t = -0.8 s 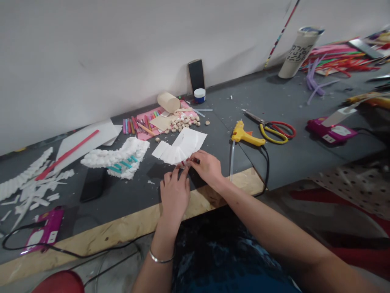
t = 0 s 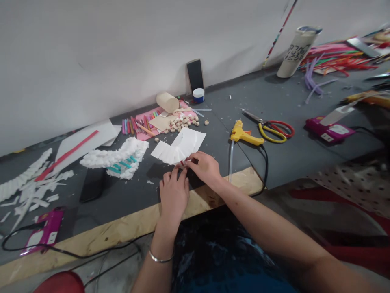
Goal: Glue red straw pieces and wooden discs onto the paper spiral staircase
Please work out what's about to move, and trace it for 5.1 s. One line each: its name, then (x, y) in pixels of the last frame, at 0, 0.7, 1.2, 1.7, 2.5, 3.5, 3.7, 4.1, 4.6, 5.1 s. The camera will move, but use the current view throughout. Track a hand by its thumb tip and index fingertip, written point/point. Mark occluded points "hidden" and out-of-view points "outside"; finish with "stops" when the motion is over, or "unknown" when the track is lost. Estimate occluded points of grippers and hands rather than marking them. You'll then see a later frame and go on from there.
left hand: (186, 179)/(186, 167) (185, 179)/(185, 171) (182, 163)/(186, 150) (183, 164)/(187, 151) (183, 163)/(188, 150) (177, 171)/(177, 167) (179, 167)/(178, 164) stops
right hand: (187, 161)/(187, 161) (188, 160)/(187, 163) (187, 160)/(187, 162) (187, 160)/(188, 162) (188, 161)/(188, 160) (197, 163)/(190, 161) (197, 164)/(189, 161) (196, 164)/(189, 162) (189, 162)/(189, 162) (189, 162)/(189, 162)

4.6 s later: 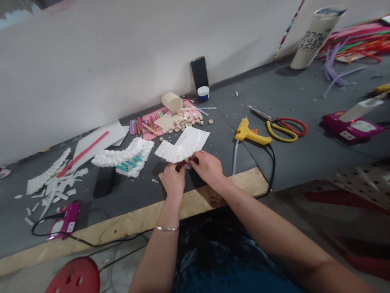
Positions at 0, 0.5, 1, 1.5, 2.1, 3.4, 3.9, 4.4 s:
white paper spiral staircase on card base: (183, 146) (183, 147) (181, 147) (175, 155) (175, 158) (181, 154) stops
yellow hot glue gun: (250, 133) (250, 133) (250, 133) (250, 133) (250, 133) (248, 133) (251, 128) (247, 144)
short red straw piece: (182, 164) (182, 165) (182, 165) (173, 172) hidden (177, 176) (187, 188) (187, 175)
left hand: (184, 164)/(184, 163) (185, 164)/(184, 165) (184, 165)/(183, 165) (175, 174)/(175, 172) (174, 174)/(173, 172) (180, 182)/(183, 182) (186, 188)/(191, 185) (186, 176)/(190, 174)
right hand: (192, 161)/(192, 161) (192, 161)/(192, 162) (196, 163)/(194, 161) (198, 139)/(196, 142) (202, 145)/(197, 146) (256, 144)/(253, 133) (251, 135)/(255, 129) unknown

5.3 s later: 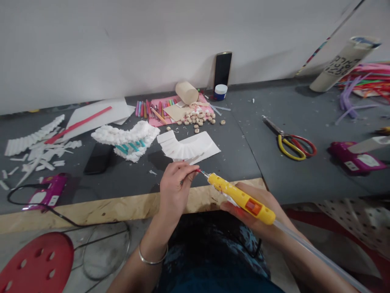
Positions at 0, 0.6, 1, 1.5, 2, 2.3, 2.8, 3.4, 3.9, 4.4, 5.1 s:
yellow hot glue gun: (241, 198) (246, 199) (245, 215) (243, 216) (242, 215) (242, 215) (246, 204) (252, 146) (256, 148) stops
short red straw piece: (196, 170) (195, 168) (190, 162) (195, 162) (195, 162) (195, 163) (185, 159) (167, 168) (170, 167) (172, 164) (174, 162)
left hand: (195, 171)/(199, 168) (197, 170)/(198, 168) (195, 161)/(192, 166) (199, 157)/(197, 166) (199, 157)/(196, 166) (197, 157)/(196, 165) (188, 156)/(187, 162) (170, 169)/(171, 168) (172, 168)/(173, 168) (172, 166)/(172, 167) (174, 164)/(176, 163)
right hand: (222, 201)/(237, 206) (225, 201)/(235, 202) (230, 210)/(232, 208) (230, 209)/(235, 209) (232, 205)/(239, 212) (234, 204)/(240, 212) (240, 197)/(238, 199) (252, 152)/(256, 147) (207, 152)/(199, 139) (203, 153)/(194, 137) (201, 156)/(191, 139)

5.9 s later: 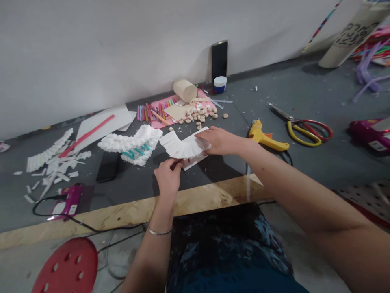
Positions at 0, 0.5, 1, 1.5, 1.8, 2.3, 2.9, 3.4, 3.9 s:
left hand: (180, 162)/(182, 160) (179, 162)/(182, 161) (179, 163)/(181, 163) (180, 164)/(181, 164) (179, 164)/(181, 164) (177, 166)/(179, 163) (179, 164)/(181, 163) (175, 165)/(173, 160) (193, 171)/(195, 169)
right hand: (205, 152)/(195, 139) (206, 153)/(195, 139) (205, 152)/(195, 141) (206, 153)/(196, 141) (205, 154)/(196, 141) (206, 154)/(196, 141) (206, 154)/(196, 141) (206, 159)/(202, 145) (193, 164)/(206, 154)

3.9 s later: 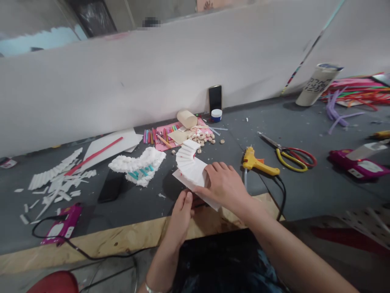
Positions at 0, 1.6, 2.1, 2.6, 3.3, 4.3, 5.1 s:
white paper spiral staircase on card base: (194, 171) (190, 171) (184, 172) (186, 172) (190, 174) (206, 156) (206, 163)
short red straw piece: hidden (197, 151) (190, 150) (193, 152) (196, 153) (188, 145) (187, 164)
left hand: (196, 192)/(197, 190) (184, 171)/(184, 170) (180, 173)/(177, 175) unknown
right hand: (196, 185)/(208, 176) (199, 166)/(199, 171) (234, 135)/(232, 137) (230, 143)/(225, 142) (219, 151)/(215, 149) (214, 154)/(209, 153) (216, 157)/(210, 158)

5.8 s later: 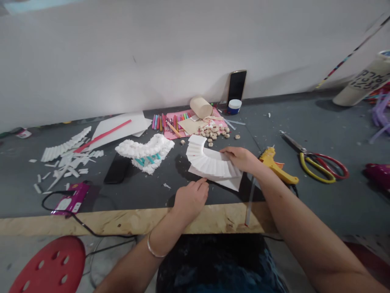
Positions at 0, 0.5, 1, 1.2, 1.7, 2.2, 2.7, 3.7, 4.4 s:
left hand: (205, 189)/(209, 189) (205, 188)/(207, 186) (206, 188)/(207, 185) (207, 188)/(209, 185) (139, 169)/(133, 163) (136, 166)/(133, 163) (210, 193)/(208, 177) (205, 187)/(205, 177) (208, 196)/(207, 185)
right hand: (227, 153)/(219, 153) (223, 156)/(218, 147) (221, 185)/(216, 152) (220, 184)/(215, 152) (221, 183)/(214, 153) (225, 179)/(216, 150) (225, 180)/(212, 150) (268, 121)/(265, 127) (197, 137)/(195, 137)

